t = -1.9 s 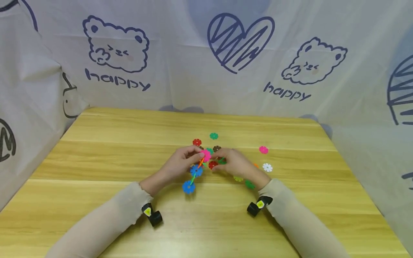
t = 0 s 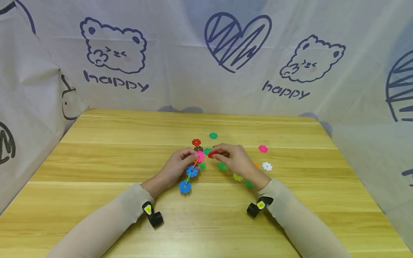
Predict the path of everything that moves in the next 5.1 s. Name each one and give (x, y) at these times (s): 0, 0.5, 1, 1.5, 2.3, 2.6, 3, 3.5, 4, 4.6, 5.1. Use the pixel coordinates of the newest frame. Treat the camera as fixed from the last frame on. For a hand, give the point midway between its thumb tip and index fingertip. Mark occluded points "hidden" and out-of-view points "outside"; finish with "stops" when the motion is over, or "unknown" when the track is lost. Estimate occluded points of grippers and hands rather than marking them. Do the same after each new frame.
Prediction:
chain of colorful interlocking snowflake discs: (192, 172) (193, 173) (193, 174) (195, 175) (191, 175) (191, 176) (188, 174) (183, 172) stops
red snowflake disc: (212, 154) (210, 154) (209, 156) (208, 157) (205, 157) (204, 158) (203, 156) (197, 153) stops
right hand: (210, 154) (209, 154) (207, 155) (209, 156) (206, 157) (206, 157) (205, 156) (202, 159) (199, 163) (198, 165) (202, 163)

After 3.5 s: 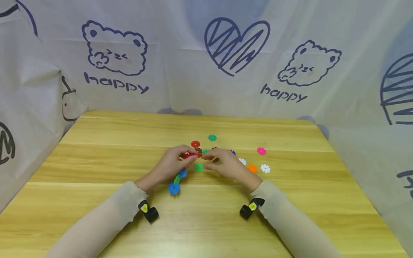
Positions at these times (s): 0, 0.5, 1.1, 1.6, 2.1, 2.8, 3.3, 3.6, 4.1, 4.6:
light green snowflake disc: (199, 167) (199, 167) (199, 167) (203, 168) (207, 160) (209, 153) stops
right hand: (201, 161) (198, 165) (197, 166) (201, 164) (205, 156) (210, 149) stops

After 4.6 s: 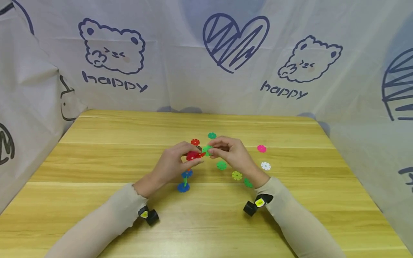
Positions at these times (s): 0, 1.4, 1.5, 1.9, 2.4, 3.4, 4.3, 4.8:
red snowflake disc: (199, 155) (192, 159) (192, 159) (191, 160) (192, 161) stops
light green snowflake disc: (207, 150) (198, 153) (198, 153) (198, 154) (198, 155) stops
right hand: (208, 148) (213, 150) (214, 153) (216, 159) (216, 163) (218, 163) (221, 164) (218, 157)

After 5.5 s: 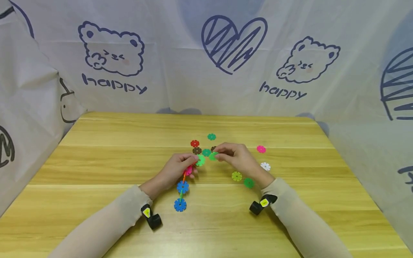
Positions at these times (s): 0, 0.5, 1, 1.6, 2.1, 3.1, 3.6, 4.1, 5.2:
chain of colorful interlocking snowflake discs: (185, 179) (186, 180) (185, 179) (185, 179) (184, 178) (186, 180) (185, 179) (181, 179) (176, 185)
light green snowflake disc: (214, 156) (210, 157) (208, 158) (207, 158) (206, 158) (205, 159) (203, 156) stops
right hand: (213, 154) (210, 155) (209, 156) (209, 157) (210, 158) (206, 155) (218, 154) (229, 164) (232, 174)

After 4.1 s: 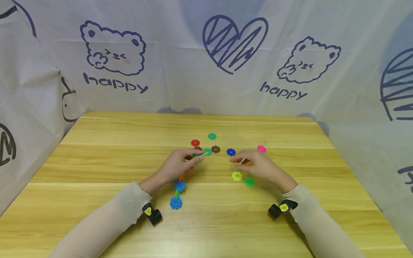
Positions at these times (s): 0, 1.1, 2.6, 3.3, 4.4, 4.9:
chain of colorful interlocking snowflake discs: (182, 178) (177, 184) (178, 187) (178, 188) (169, 198) (182, 179)
light green snowflake disc: (196, 158) (195, 159) hidden hidden hidden (202, 164)
light green snowflake disc: (202, 155) (203, 156) (206, 159) stops
yellow snowflake disc: (237, 176) (237, 175) (220, 156) (217, 158) stops
left hand: (204, 154) (203, 156) (204, 160) (206, 161) (206, 164) (205, 156)
right hand: (230, 163) (233, 173) (219, 152) (216, 152) (213, 154) (214, 151)

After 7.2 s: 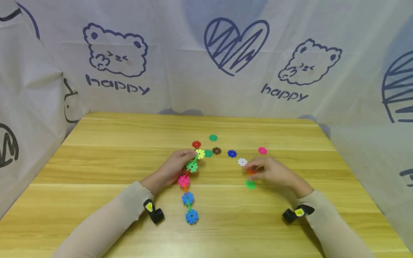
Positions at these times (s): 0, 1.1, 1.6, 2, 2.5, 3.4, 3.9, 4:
green snowflake disc: (250, 185) (251, 183) (248, 173) (238, 163) (225, 154) (208, 153) stops
right hand: (242, 173) (246, 181) (242, 172) (233, 161) (222, 152) (208, 151) stops

